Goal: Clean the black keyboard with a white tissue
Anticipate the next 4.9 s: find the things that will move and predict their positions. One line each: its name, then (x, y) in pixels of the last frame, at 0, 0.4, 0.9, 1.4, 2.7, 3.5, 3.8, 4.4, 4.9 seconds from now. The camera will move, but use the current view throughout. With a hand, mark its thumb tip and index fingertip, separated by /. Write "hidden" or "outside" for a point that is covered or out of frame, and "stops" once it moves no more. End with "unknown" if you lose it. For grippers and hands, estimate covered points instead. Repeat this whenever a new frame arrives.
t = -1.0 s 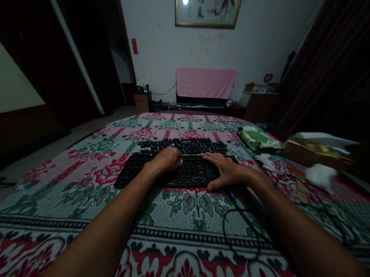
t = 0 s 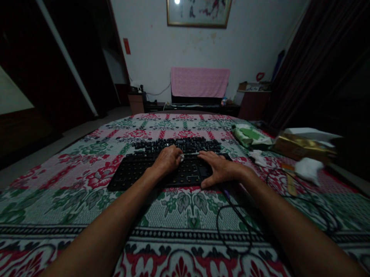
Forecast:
small crumpled white tissue: (182, 157) (184, 159) (186, 159) (185, 158) (183, 152) (191, 159) (191, 155) (204, 151) (197, 154)
left hand: (180, 156)/(181, 156) (180, 158)/(183, 158) (183, 158)/(185, 158) (185, 158)/(184, 157) (184, 151)/(183, 151) (191, 157)/(192, 156) (193, 153)/(193, 152) (181, 154)/(184, 152) (175, 158)/(178, 157)

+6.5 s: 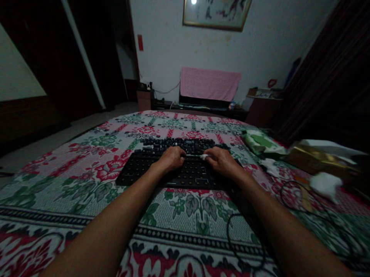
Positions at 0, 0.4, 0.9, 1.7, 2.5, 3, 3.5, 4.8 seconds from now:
small crumpled white tissue: (204, 157) (203, 157) (204, 160) (206, 164) (205, 168) (205, 170) (202, 168) (205, 171)
right hand: (208, 157)/(204, 156) (206, 157)/(203, 155) (209, 162)/(204, 159) (207, 165)/(204, 164) (210, 170)/(205, 167) (209, 172)/(204, 170) (206, 171)/(202, 168) (207, 173)/(201, 170)

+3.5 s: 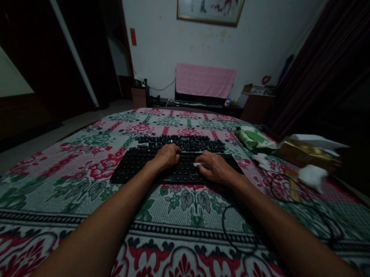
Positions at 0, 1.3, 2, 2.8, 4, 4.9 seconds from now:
small crumpled white tissue: (197, 164) (199, 167) (198, 166) (196, 169) (202, 171) (205, 172)
left hand: (178, 155)/(181, 153) (182, 159)/(182, 157) (187, 188)/(184, 156) (188, 187)/(184, 156) (188, 186)/(184, 156) (183, 177)/(184, 158)
right hand: (201, 166)/(197, 164) (201, 169)/(196, 166) (201, 167)/(197, 167) (199, 170)/(196, 169) (204, 173)/(200, 170) (206, 173)/(203, 173)

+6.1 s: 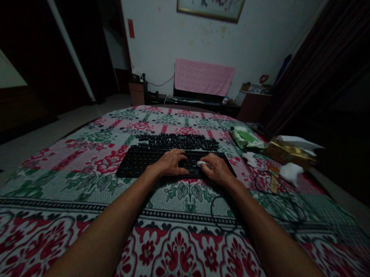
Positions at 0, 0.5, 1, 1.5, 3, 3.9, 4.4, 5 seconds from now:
small crumpled white tissue: (201, 163) (202, 157) (201, 161) (208, 172) (211, 171) (207, 167) stops
right hand: (203, 164)/(200, 163) (203, 157)/(202, 158) (205, 162)/(201, 161) (211, 172)/(207, 172) (213, 171)/(209, 171) (210, 168)/(207, 166) stops

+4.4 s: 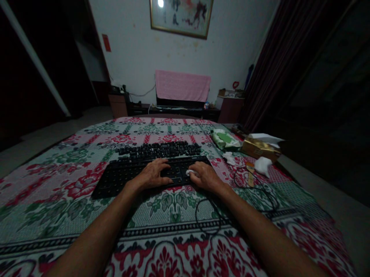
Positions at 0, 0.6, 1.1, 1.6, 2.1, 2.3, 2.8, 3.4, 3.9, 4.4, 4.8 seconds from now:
right hand: (192, 173)/(190, 172) (192, 173)/(190, 172) (193, 174)/(191, 173) (192, 173)/(191, 174) (192, 173)/(190, 173) (192, 174)/(190, 173) (194, 175)/(192, 176) (193, 174)/(191, 174) (194, 172)/(191, 173) (195, 174)/(192, 174) (195, 176)/(194, 179)

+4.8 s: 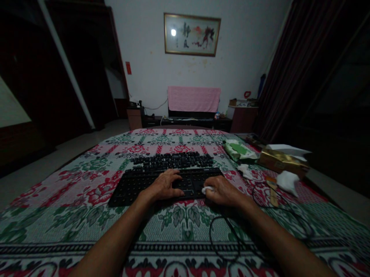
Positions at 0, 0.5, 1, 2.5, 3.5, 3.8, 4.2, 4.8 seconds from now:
left hand: (183, 194)/(182, 180) (183, 194)/(182, 179) (182, 194)/(182, 179) (183, 194)/(182, 179) (182, 194)/(182, 180) (180, 193)/(183, 179) (184, 190)/(184, 177) (189, 187)/(188, 179)
right hand: (208, 190)/(207, 194) (204, 185)/(203, 186) (206, 187)/(204, 188) (206, 189)/(204, 190) stops

